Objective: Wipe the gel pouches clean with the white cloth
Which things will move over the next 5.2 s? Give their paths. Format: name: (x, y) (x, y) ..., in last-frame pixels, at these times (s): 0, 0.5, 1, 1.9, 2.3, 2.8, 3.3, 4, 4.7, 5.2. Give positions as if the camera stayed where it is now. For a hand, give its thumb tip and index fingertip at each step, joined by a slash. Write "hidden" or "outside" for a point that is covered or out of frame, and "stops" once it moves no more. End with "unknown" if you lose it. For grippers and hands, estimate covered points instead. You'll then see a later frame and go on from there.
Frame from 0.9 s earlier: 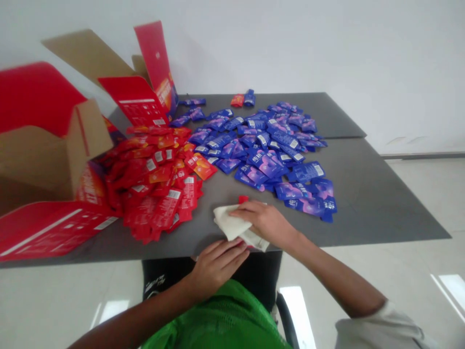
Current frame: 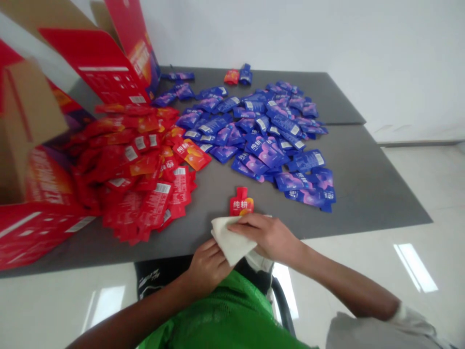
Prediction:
white cloth: (237, 241) (237, 241) (236, 243) (242, 201) (242, 205) (240, 221) (285, 212) (293, 221) (282, 215) (247, 212)
red gel pouch: (242, 212) (241, 212) (241, 212) (241, 223) (240, 224) (239, 212) (245, 218) (240, 215) (226, 215) (228, 216)
left hand: (238, 258)/(243, 255) (238, 258)/(244, 254) (237, 258)/(241, 256) (237, 257)/(247, 250) (237, 256)/(248, 250) (237, 256)/(246, 252) (250, 218)/(244, 199) (254, 204)/(245, 208) (241, 259)/(246, 244) (221, 255)/(232, 248)
right hand: (247, 230)/(231, 223) (248, 230)/(232, 221) (246, 231)/(233, 225) (249, 201)/(236, 189) (250, 202)/(236, 191) (247, 217)/(233, 207) (294, 214)/(288, 200) (301, 218)/(298, 210) (291, 213)/(284, 200) (257, 212)/(243, 199)

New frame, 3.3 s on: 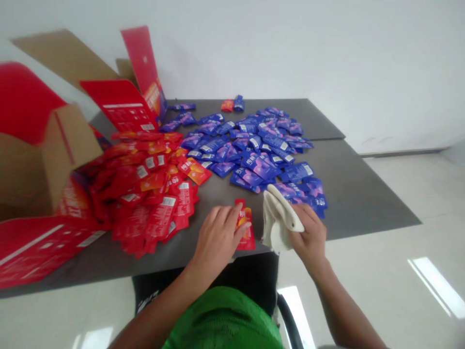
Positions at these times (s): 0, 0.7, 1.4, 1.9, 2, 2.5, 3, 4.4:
white cloth: (279, 218) (289, 227) (278, 222) (245, 220) (228, 233) (225, 230) (219, 240) (214, 237)
red gel pouch: (244, 226) (239, 223) (226, 225) (228, 225) (234, 211) (234, 208) (235, 213) (236, 212)
left hand: (248, 226)/(242, 209) (251, 212)/(243, 217) (243, 268)/(247, 252) (223, 264)/(233, 257) (222, 263)/(231, 254) (221, 262)/(229, 253) (221, 259)/(227, 254) (222, 257)/(227, 256)
right hand: (288, 219)/(281, 207) (295, 224)/(292, 217) (285, 219)/(278, 208) (254, 219)/(241, 207) (240, 228)/(225, 219) (238, 223)/(223, 211) (235, 230)/(217, 218) (229, 230)/(214, 218)

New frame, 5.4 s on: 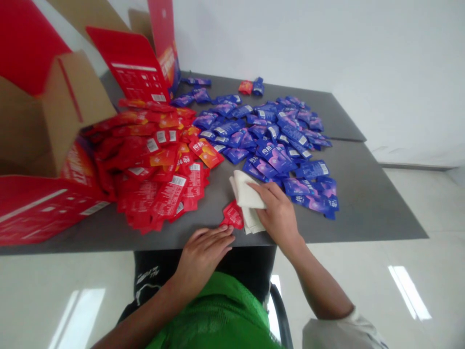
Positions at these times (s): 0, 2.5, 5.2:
left hand: (230, 244)/(235, 241) (154, 76)/(163, 83) (255, 89)/(250, 85)

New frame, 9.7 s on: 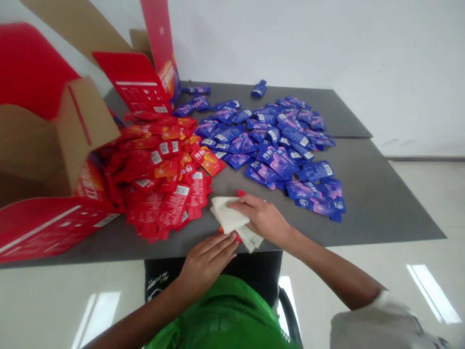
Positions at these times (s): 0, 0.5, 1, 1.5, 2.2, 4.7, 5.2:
white cloth: (234, 220) (236, 211) (235, 212) (234, 223) (242, 198) hidden hidden
red gel pouch: (232, 225) (231, 225) (231, 226) (233, 220) (234, 220) (167, 83) hidden
left hand: (231, 256)/(240, 247) (232, 255)/(239, 247) (233, 254)/(239, 246) (232, 255)/(237, 249) (234, 253)/(240, 244) (152, 80)/(162, 86) (155, 84)/(163, 91)
right hand: (243, 214)/(229, 205) (244, 210)/(231, 199) (243, 210)/(230, 200) (242, 219)/(228, 208) (250, 198)/(237, 186) unknown

